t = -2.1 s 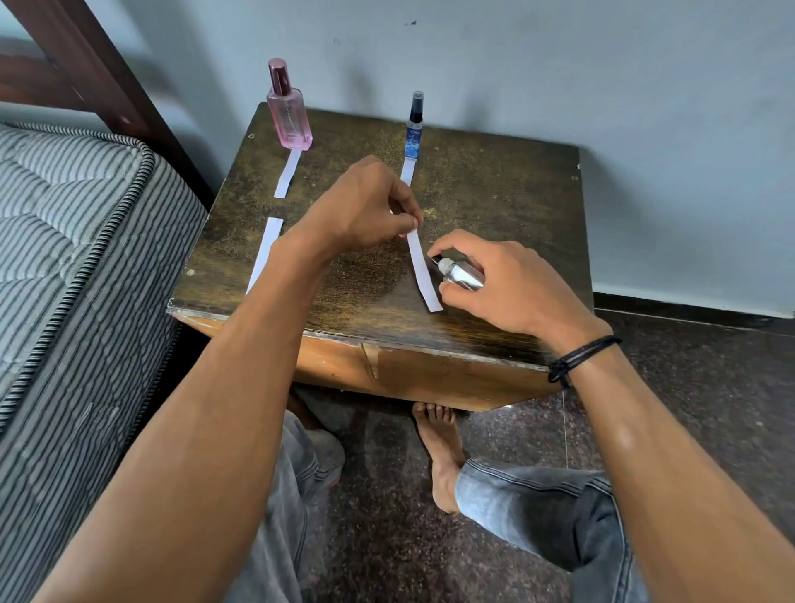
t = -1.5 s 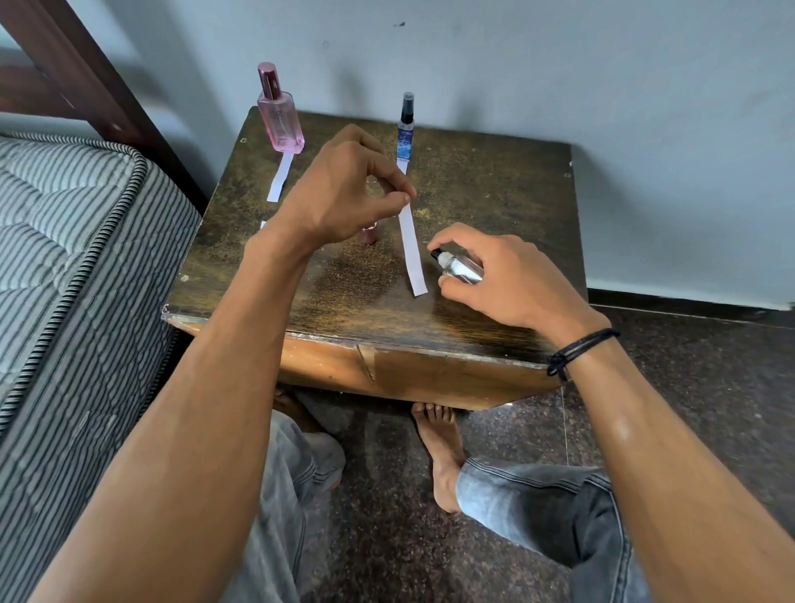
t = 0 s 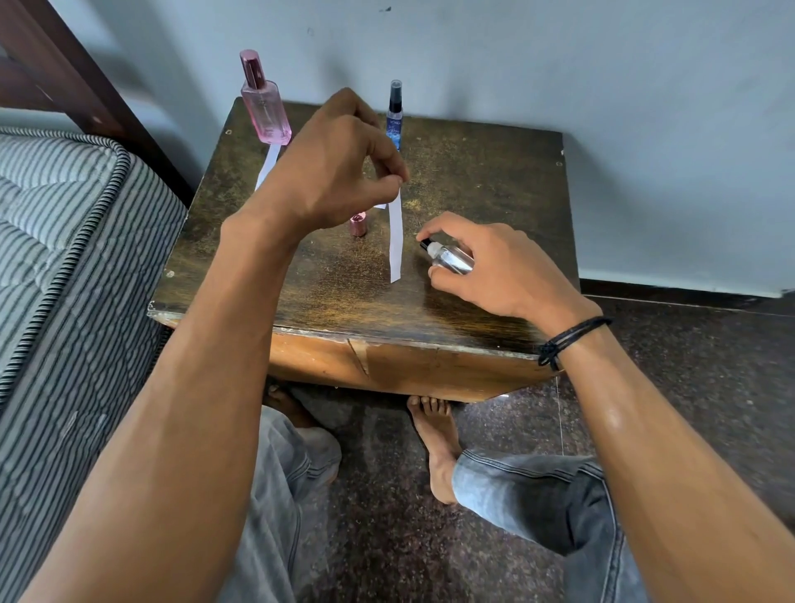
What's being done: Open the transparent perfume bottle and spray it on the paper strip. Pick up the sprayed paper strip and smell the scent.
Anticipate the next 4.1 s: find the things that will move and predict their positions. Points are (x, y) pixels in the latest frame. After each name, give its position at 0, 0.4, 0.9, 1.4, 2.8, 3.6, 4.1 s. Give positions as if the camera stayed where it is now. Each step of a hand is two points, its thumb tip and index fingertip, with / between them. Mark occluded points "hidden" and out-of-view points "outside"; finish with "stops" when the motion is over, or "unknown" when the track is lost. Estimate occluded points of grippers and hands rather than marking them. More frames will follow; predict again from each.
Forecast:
clear glass perfume bottle: (452, 259) (453, 258) (453, 256) (453, 258) (459, 251) (468, 232) (464, 218)
metallic pink bottle cap: (359, 225) (359, 225) (359, 225) (359, 225) hidden (360, 218) (426, 163)
white paper strip: (396, 239) (398, 241) (390, 231) (390, 224) (402, 257) stops
left hand: (398, 177)/(409, 168) (404, 178)/(412, 172) (403, 169)/(413, 167) (394, 164)/(402, 157) (399, 203)/(405, 197) (369, 243)/(386, 221) (425, 161)/(424, 144)
right hand: (430, 269)/(420, 234) (430, 269)/(420, 234) (432, 267)/(420, 233) (431, 269)/(419, 235) (437, 259)/(426, 223) (441, 222)/(453, 197) (446, 208)/(459, 183)

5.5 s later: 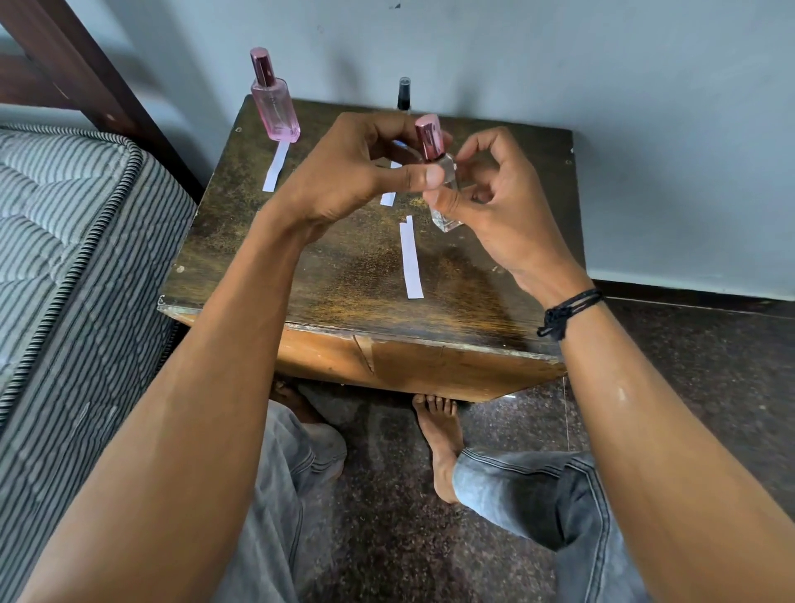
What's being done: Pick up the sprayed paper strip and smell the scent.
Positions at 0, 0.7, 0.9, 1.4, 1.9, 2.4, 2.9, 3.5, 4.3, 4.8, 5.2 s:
clear glass perfume bottle: (442, 196) (356, 201) (350, 219) stops
metallic pink bottle cap: (430, 137) (357, 160) (352, 183) (342, 181) stops
white paper strip: (411, 257) (413, 258) (415, 260) (405, 231) (434, 182) (481, 155) (495, 137) (492, 105) (490, 104) (490, 105) (497, 114)
left hand: (441, 180)/(438, 151) (366, 199)/(360, 172) (362, 218)/(357, 193) (345, 225)/(354, 166) (241, 57)/(251, 74) (450, 202)/(435, 169) (462, 183)/(463, 182) (439, 147)/(440, 145) (437, 146)/(437, 142) (439, 148)/(439, 141) (451, 167)/(448, 156)
right hand: (424, 195)/(460, 165) (410, 216)/(411, 202) (407, 221)/(407, 214) (421, 187)/(421, 187) (458, 143)/(460, 141) (517, 111)/(526, 104) (534, 100)/(547, 94) (538, 76)/(555, 67) (537, 74)/(550, 64) (535, 78)/(545, 72) (546, 87)/(554, 79)

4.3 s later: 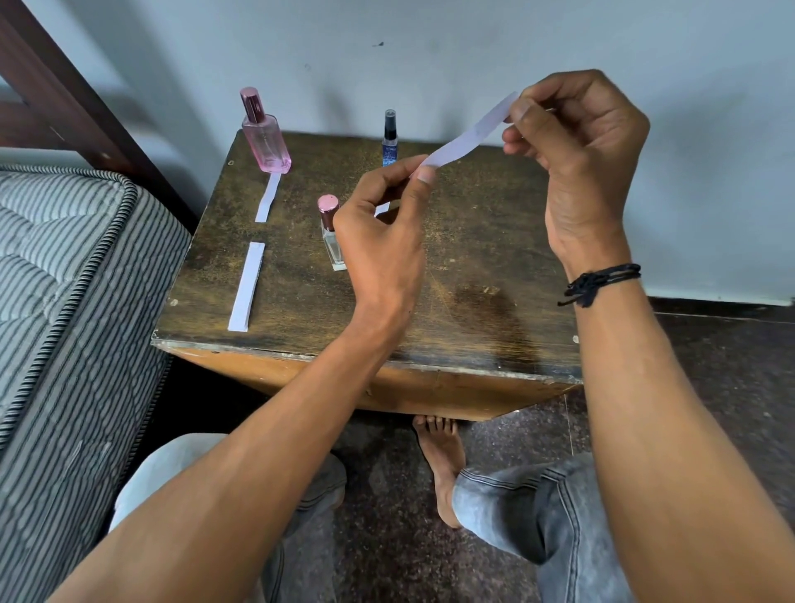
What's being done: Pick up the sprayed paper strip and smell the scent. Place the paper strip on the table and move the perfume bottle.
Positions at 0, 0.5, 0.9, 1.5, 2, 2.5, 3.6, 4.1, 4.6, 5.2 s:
white paper strip: (471, 134) (471, 135) (479, 143) (484, 211) (490, 228) (502, 217) stops
left hand: (421, 176)/(421, 171) (424, 177)/(423, 170) (436, 194)/(433, 184) (470, 260)/(468, 245) (488, 276)/(479, 253) (512, 277)/(495, 251) (516, 274)/(498, 244) (516, 273)/(500, 242) (516, 270)/(502, 236) (291, 120)/(321, 131)
right hand: (514, 106)/(525, 96) (512, 109)/(521, 104) (524, 117)/(531, 109) (509, 178)/(510, 171) (503, 198)/(498, 192) (521, 190)/(516, 177) (520, 198)/(499, 194) (521, 202)/(499, 194) (531, 197)/(507, 183) (433, 213)/(416, 202)

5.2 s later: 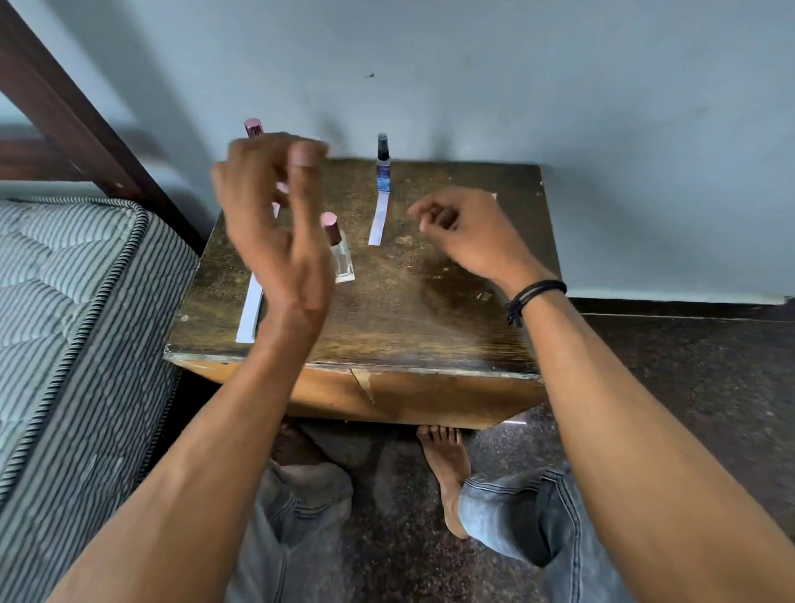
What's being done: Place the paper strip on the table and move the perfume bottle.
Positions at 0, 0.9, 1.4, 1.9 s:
clear glass perfume bottle: (340, 260) (351, 252) (453, 191) (500, 185)
metallic pink bottle cap: (330, 228) (348, 221) (460, 158) (509, 156)
left hand: (294, 148)/(320, 156) (338, 258)/(345, 232) (440, 195)/(441, 182) (472, 220)/(490, 184)
right hand: (426, 226)/(410, 217) (358, 262)/(359, 247) (449, 204)/(454, 190) (501, 197)/(504, 183)

